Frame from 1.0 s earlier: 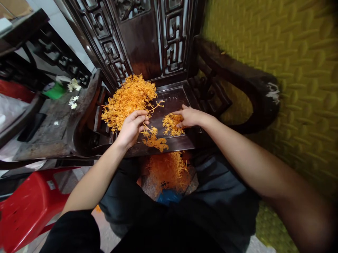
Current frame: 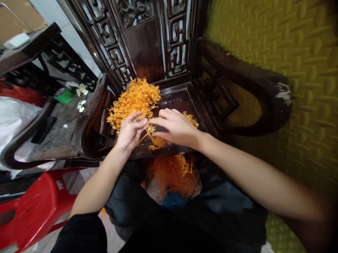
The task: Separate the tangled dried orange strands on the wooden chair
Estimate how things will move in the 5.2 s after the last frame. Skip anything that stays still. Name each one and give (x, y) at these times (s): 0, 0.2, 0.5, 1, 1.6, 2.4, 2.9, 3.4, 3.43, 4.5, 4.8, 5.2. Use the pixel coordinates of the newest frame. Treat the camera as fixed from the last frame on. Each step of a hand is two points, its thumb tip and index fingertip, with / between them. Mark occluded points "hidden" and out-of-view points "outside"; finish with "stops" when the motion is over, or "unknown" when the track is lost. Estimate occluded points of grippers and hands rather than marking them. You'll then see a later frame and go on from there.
branched dried orange sprig: (154, 137) (155, 142) (142, 143) (148, 138) (159, 132) (158, 135) (157, 136) (157, 140) (157, 139) (145, 134) (148, 136) (170, 138)
left hand: (147, 121)/(142, 114) (147, 121)/(143, 114) (136, 120)/(130, 113) (141, 118)/(134, 112) (144, 121)/(138, 107) (154, 127)/(151, 134) (151, 125)/(149, 132) (149, 122)/(148, 129) (149, 122)/(148, 129) (122, 101)/(126, 110) (119, 99)/(125, 108) (151, 127)/(145, 108)
right hand: (154, 132)/(149, 123) (149, 131)/(152, 128) (218, 74)/(219, 82) (161, 117)/(162, 124) (157, 119)/(162, 127) (172, 106)/(165, 105) (172, 100)/(171, 104) (173, 100)/(175, 108) (169, 106)/(171, 112) (179, 119)/(180, 114) (159, 123)/(152, 119) (157, 128)/(161, 126)

